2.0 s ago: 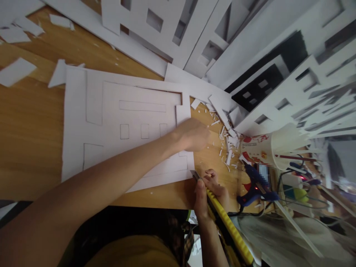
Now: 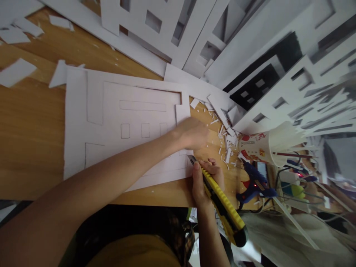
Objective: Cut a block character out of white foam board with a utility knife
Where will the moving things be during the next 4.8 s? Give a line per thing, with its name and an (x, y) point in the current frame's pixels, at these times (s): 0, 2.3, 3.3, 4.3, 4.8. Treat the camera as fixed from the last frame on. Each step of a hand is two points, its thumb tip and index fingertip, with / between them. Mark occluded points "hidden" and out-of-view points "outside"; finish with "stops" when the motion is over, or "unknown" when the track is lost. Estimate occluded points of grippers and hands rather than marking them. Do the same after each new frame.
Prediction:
yellow and black utility knife: (219, 198) hidden (228, 189) (236, 187) (238, 186)

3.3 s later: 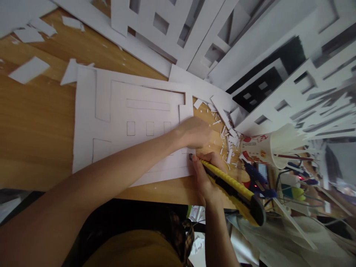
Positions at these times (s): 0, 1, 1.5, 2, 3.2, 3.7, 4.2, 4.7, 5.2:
yellow and black utility knife: (229, 188) (237, 185) (239, 184) (236, 187) hidden (334, 246) (247, 222) (258, 233) (234, 216)
white foam board with a pencilled character outline: (136, 127) (137, 127) (138, 127) (137, 127) (138, 129) (138, 131) (144, 130) (155, 151) (179, 217)
left hand: (205, 138)/(199, 140) (203, 138)/(199, 141) (202, 139)/(200, 141) (202, 138)/(200, 142) (206, 138)/(199, 142) (205, 139)/(195, 142) (206, 138)/(190, 140) (226, 90)/(193, 98) unknown
right hand: (193, 157)/(195, 161) (193, 161)/(199, 170) stops

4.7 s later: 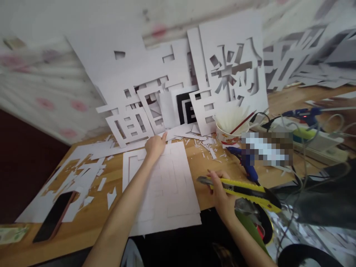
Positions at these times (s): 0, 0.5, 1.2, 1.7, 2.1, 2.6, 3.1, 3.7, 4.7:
yellow and black utility knife: (240, 191) (217, 191) (219, 170) (216, 170) (211, 171) (213, 172) (210, 173) (204, 172) (216, 193)
white foam board with a pencilled character outline: (159, 185) (163, 203) (163, 203) (162, 195) (161, 184) (161, 184) (161, 184) (161, 184) (164, 194)
right hand: (211, 172)/(208, 181) (194, 178)/(195, 190) (218, 155)/(223, 172) (214, 154)/(222, 172) (211, 158)/(215, 174) (215, 161)/(216, 178) (212, 167)/(211, 176) (202, 161)/(207, 174) (185, 178)/(187, 182)

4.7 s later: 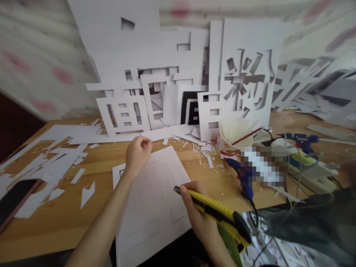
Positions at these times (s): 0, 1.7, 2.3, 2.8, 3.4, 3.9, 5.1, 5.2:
yellow and black utility knife: (214, 212) (189, 161) (189, 162) (190, 162) (189, 166) (189, 168) (194, 175) (195, 176)
white foam board with a pencilled character outline: (152, 200) (156, 191) (158, 191) (157, 191) (157, 192) (157, 193) stops
left hand: (150, 143)/(152, 146) (177, 142)/(171, 152) stops
right hand: (182, 188)/(181, 192) (175, 151)/(176, 151) (175, 151)/(175, 152) (176, 151)/(176, 151) (175, 154)/(175, 154) (176, 156)/(176, 157) (181, 163)/(180, 163) (181, 164)/(180, 163)

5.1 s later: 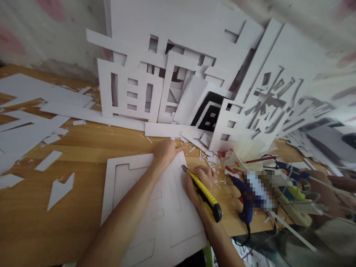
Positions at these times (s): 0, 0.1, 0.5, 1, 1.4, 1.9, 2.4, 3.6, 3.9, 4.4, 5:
yellow and black utility knife: (203, 191) (203, 192) (206, 198) (209, 207) (211, 212) (215, 226) (219, 241) (237, 265) outside (201, 179) (199, 177)
left hand: (187, 146)/(174, 154) (187, 145)/(174, 154) (187, 145)/(175, 153) (188, 145)/(174, 154) (187, 145)/(174, 154) (188, 145)/(174, 154) (187, 146)/(174, 154) (187, 146)/(174, 153) (185, 146)/(173, 155) (176, 160)/(175, 155) (180, 145)/(169, 150)
right hand: (189, 173)/(187, 172) (189, 174)/(188, 173) (191, 177)/(190, 177) (191, 185)/(191, 184) (193, 190)/(193, 190) (196, 196)/(195, 197) (198, 207)/(198, 209) unknown

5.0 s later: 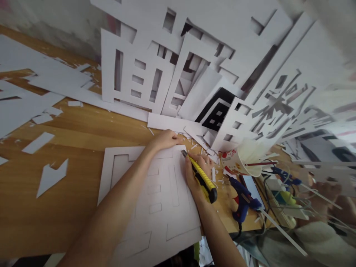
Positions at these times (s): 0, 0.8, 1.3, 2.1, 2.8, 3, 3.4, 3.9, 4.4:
yellow and black utility knife: (201, 175) (200, 176) (199, 174) (201, 171) (208, 183) (208, 184) (207, 186) (204, 190) (204, 189)
left hand: (183, 141)/(171, 145) (181, 138)/(176, 143) (180, 138)/(176, 142) (184, 140)/(176, 142) (182, 139)/(176, 141) (181, 138)/(176, 141) (189, 146)/(176, 143) (184, 145)/(176, 145) (185, 143)/(175, 145)
right hand: (187, 157)/(187, 155) (186, 158)/(186, 157) (185, 156)/(185, 156) (186, 156)/(185, 157) (188, 166)/(188, 168) (187, 167)/(187, 169) (196, 169)/(192, 171) (194, 172)/(192, 174) (191, 172)/(191, 172)

